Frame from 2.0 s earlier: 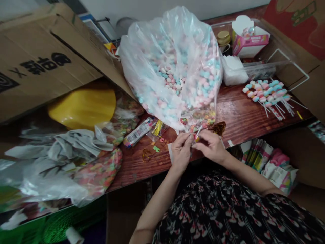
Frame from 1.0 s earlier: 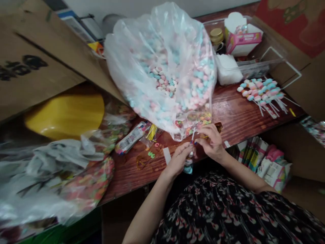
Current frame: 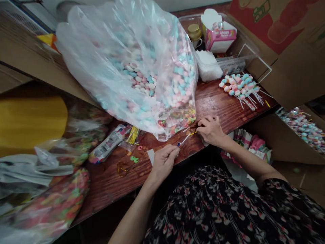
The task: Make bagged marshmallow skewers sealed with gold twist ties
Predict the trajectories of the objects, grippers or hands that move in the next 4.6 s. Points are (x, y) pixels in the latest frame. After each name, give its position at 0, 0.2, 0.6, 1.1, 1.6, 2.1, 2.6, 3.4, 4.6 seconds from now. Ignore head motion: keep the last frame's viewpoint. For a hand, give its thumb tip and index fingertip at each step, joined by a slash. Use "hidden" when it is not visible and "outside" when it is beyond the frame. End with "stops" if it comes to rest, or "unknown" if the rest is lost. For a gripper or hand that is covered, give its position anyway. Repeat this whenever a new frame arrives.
bagged marshmallow skewer: (175, 149) (170, 152) (173, 153) (186, 149) (183, 155) (185, 158) (180, 157) (182, 150) (183, 149)
gold twist tie: hidden hidden (199, 127) (191, 136) (188, 137) (186, 141) (180, 143) stops
left hand: (178, 150)/(179, 156) (175, 147)/(176, 151) (177, 146)/(178, 148) (188, 136)/(189, 138) (187, 144)/(188, 145) (193, 146)/(193, 150) (186, 147)/(187, 149) (183, 146)/(186, 153) (184, 146)/(186, 154)
right hand: (199, 130)/(198, 131) (196, 130)/(194, 131) (197, 120)/(194, 123) (193, 126)/(188, 127) (191, 132)/(186, 136) (188, 133)/(181, 136) (188, 146)/(186, 150) stops

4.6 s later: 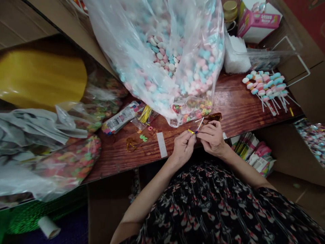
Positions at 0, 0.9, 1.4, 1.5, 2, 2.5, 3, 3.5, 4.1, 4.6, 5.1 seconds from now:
bagged marshmallow skewer: (193, 138) (190, 154) (187, 166) (188, 165) (197, 126) (195, 137) (182, 142) hidden hidden hidden hidden
gold twist tie: (191, 132) (199, 140) (202, 164) (201, 157) (199, 121) (192, 128) (184, 140) hidden hidden hidden hidden
thick stack of printed candy bags: (121, 118) (121, 118) (121, 118) (121, 118) (121, 118) (121, 118) (121, 118) (121, 118) (128, 114) (121, 115) (116, 110)
left hand: (196, 136)/(195, 144) (203, 144)/(201, 153) (204, 167)/(202, 170) (201, 169)/(200, 170) (198, 148)/(196, 146) (194, 138)/(195, 123) (179, 148)/(185, 142) (135, 193)/(137, 197) (124, 125)/(121, 114) (122, 123)/(117, 113) (122, 117)/(117, 107)
right hand: (201, 137)/(196, 138) (208, 140)/(202, 142) (206, 165)/(203, 161) (204, 165)/(202, 161) (202, 125)/(204, 130) (196, 127)/(196, 132) (184, 143)/(187, 144) (200, 139)/(200, 142) (228, 134)/(224, 132) (220, 133)/(216, 131) (161, 125)/(160, 126)

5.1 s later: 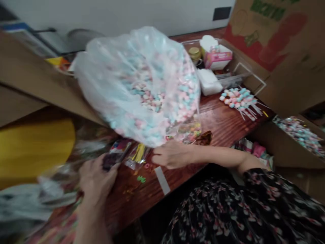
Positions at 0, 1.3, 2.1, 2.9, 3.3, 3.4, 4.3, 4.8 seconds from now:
thick stack of printed candy bags: (115, 155) (114, 160) (120, 156) stops
single printed clear candy bag: hidden hidden hidden hidden (152, 157) (159, 159) (186, 175) (187, 178)
left hand: (121, 159)/(115, 150) (122, 164)/(115, 153) (127, 165)/(124, 158) (114, 154)/(116, 153) (151, 161)/(151, 165) (162, 164)/(162, 167) (187, 184)/(187, 184) (188, 186)/(188, 185)
right hand: (163, 159)/(162, 161) (122, 153)/(125, 152) (122, 150)/(121, 150) (196, 155)/(196, 157) (198, 153)/(192, 148) (197, 157)/(190, 149) (192, 156)/(190, 153) (193, 160)/(190, 158)

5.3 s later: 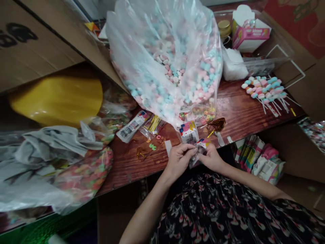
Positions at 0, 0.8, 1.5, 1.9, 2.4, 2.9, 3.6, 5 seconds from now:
thin stack of printed candy bags: (189, 133) (195, 137) stops
single printed clear candy bag: (197, 152) (200, 136) (198, 135) (198, 135) (195, 138) (193, 136) (200, 132) (195, 141)
pastel marshmallow skewer: hidden hidden hidden hidden (269, 95) (257, 104) (224, 130) (244, 121)
left hand: (195, 150)/(197, 152) (200, 145)/(200, 149) (192, 138)/(196, 137) (193, 145)/(197, 141) (190, 140)/(194, 140) (191, 136)/(190, 140) (200, 127)/(199, 133) (195, 141)/(192, 143)
right hand: (191, 154)/(196, 155) (209, 148)/(208, 142) (219, 131)/(217, 133) (268, 107)/(263, 106) (280, 94)/(274, 98) (258, 122)/(250, 114) (219, 126)/(219, 130) (295, 105)/(278, 110)

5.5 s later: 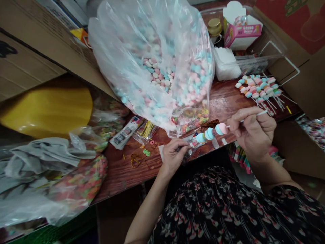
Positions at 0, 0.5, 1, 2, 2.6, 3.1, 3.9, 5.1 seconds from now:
single printed clear candy bag: (189, 147) (190, 147) (192, 146) (195, 148) (198, 154) (200, 158) (198, 150) (201, 146)
pastel marshmallow skewer: (212, 134) (211, 133) (213, 138) (207, 136) (207, 147) (210, 151) (211, 143) (212, 141)
left hand: (190, 146)/(189, 147) (190, 145)/(189, 145) (194, 149)/(195, 149) (192, 149)/(194, 149) (209, 159)/(206, 153) (215, 163)/(207, 161) (209, 161)/(206, 145) (215, 151)/(210, 141)
right hand: (250, 115)/(238, 119) (246, 116)/(235, 119) (235, 122)/(226, 125) (225, 120)/(219, 123) (225, 131)/(218, 133) (229, 128)/(222, 132) (232, 122)/(225, 126) (221, 126)/(216, 129)

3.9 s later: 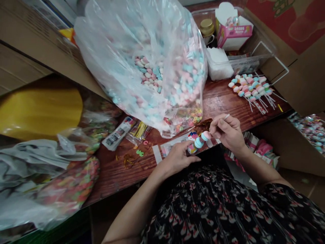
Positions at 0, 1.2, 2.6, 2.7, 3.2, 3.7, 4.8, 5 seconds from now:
single printed clear candy bag: (191, 150) (194, 146) (195, 149) (195, 147) (197, 147) (197, 145) (194, 146) (194, 149)
pastel marshmallow skewer: (200, 142) (201, 139) (202, 145) (202, 142) (199, 145) (197, 143) (194, 143) (193, 146)
left hand: (201, 160)/(199, 145) (207, 150)/(203, 141) (203, 156)/(202, 149) (202, 154)/(200, 150) (209, 153)/(204, 148) (201, 145)/(202, 143) (194, 142)/(198, 143) (195, 139)/(195, 143)
right hand: (220, 121)/(214, 125) (209, 125)/(205, 128) (216, 129)/(210, 131) (217, 127)/(211, 129) (206, 136)/(201, 138) (200, 140)/(192, 138) (193, 137)/(190, 136) (198, 133)/(194, 134)

